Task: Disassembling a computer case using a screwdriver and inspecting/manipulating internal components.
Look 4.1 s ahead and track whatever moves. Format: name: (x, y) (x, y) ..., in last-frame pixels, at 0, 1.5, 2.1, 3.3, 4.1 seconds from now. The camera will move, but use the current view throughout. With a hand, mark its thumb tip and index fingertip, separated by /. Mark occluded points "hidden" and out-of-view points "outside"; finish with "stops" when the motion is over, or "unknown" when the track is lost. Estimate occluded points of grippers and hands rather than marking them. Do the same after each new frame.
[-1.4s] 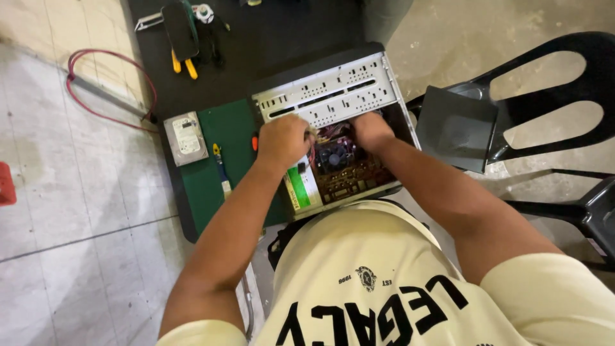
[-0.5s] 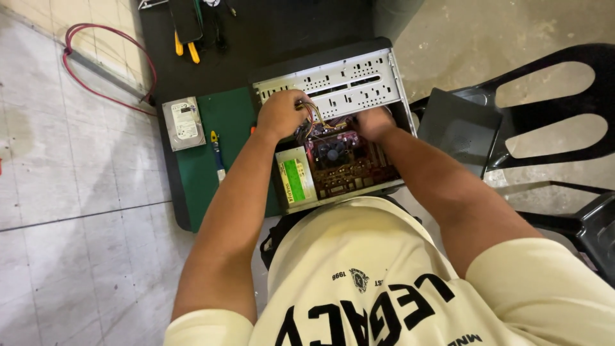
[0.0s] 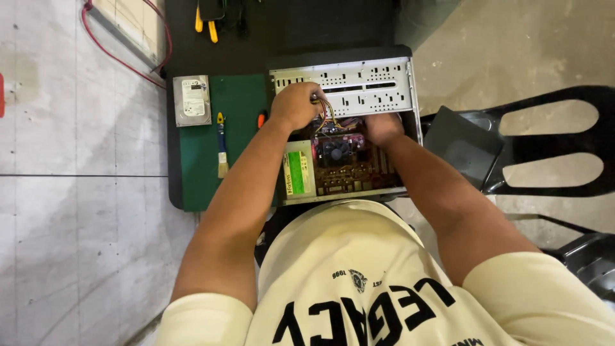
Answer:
right hand: (375, 128)/(374, 127) (382, 121)/(381, 127) (374, 134)/(376, 131) (357, 115)/(358, 116) (351, 134)/(359, 126)

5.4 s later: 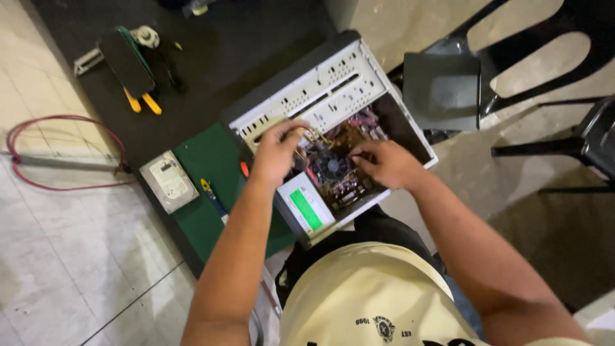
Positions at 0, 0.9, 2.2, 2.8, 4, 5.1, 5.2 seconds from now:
right hand: (357, 163)/(353, 158) (358, 145)/(350, 143) (340, 190)/(335, 188) (330, 193)/(330, 191) (333, 189)/(336, 187) (337, 192)/(335, 190) (334, 195)/(328, 189)

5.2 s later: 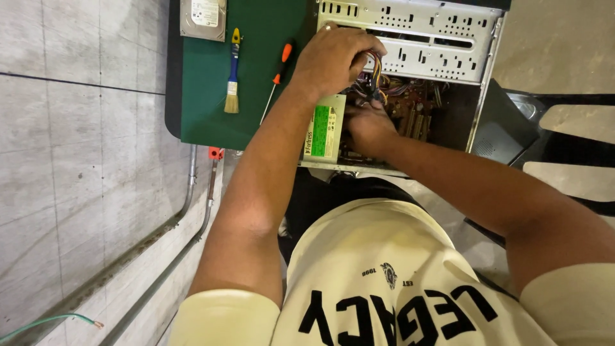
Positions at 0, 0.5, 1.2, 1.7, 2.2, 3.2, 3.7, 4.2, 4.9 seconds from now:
silver hard drive with green circuit board: (204, 13) (204, 13) (204, 13) (204, 13) (204, 13) (204, 13) (204, 13) (204, 13) outside
bundle of multicolored power cables: (374, 71) (374, 70) (373, 69) (366, 74) (382, 115) (366, 113) stops
left hand: (364, 56)/(381, 53) (367, 54)/(383, 51) (367, 53)/(383, 49) (374, 61)/(384, 59) (395, 111)/(401, 107) outside outside (294, 52)/(297, 54) (217, 11)/outside
right hand: (349, 142)/(348, 133) (348, 142)/(350, 136) (349, 134)/(344, 127) (365, 147)/(364, 141) (524, 208)/(513, 206) (425, 157)/(420, 157) (404, 112)/(399, 113) (295, 59)/(292, 48) (381, 129)/(390, 134)

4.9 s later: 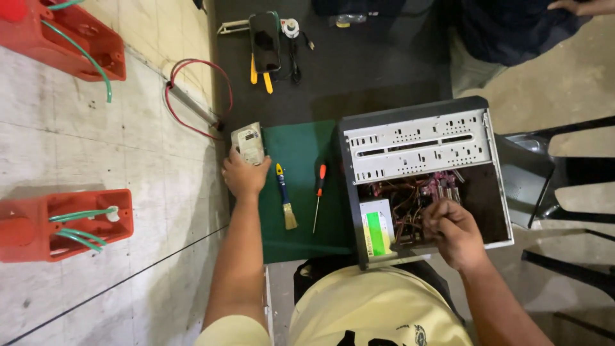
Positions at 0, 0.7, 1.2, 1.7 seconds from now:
silver hard drive with green circuit board: (249, 146) (341, 192) (435, 208) (463, 200)
left hand: (268, 160)/(233, 147) (342, 212)/(354, 188) (431, 211)/(457, 194) (504, 204)/(464, 196)
right hand: (430, 222)/(440, 225) (461, 213)/(453, 206) (514, 227)/(508, 217) (526, 218)/(523, 212)

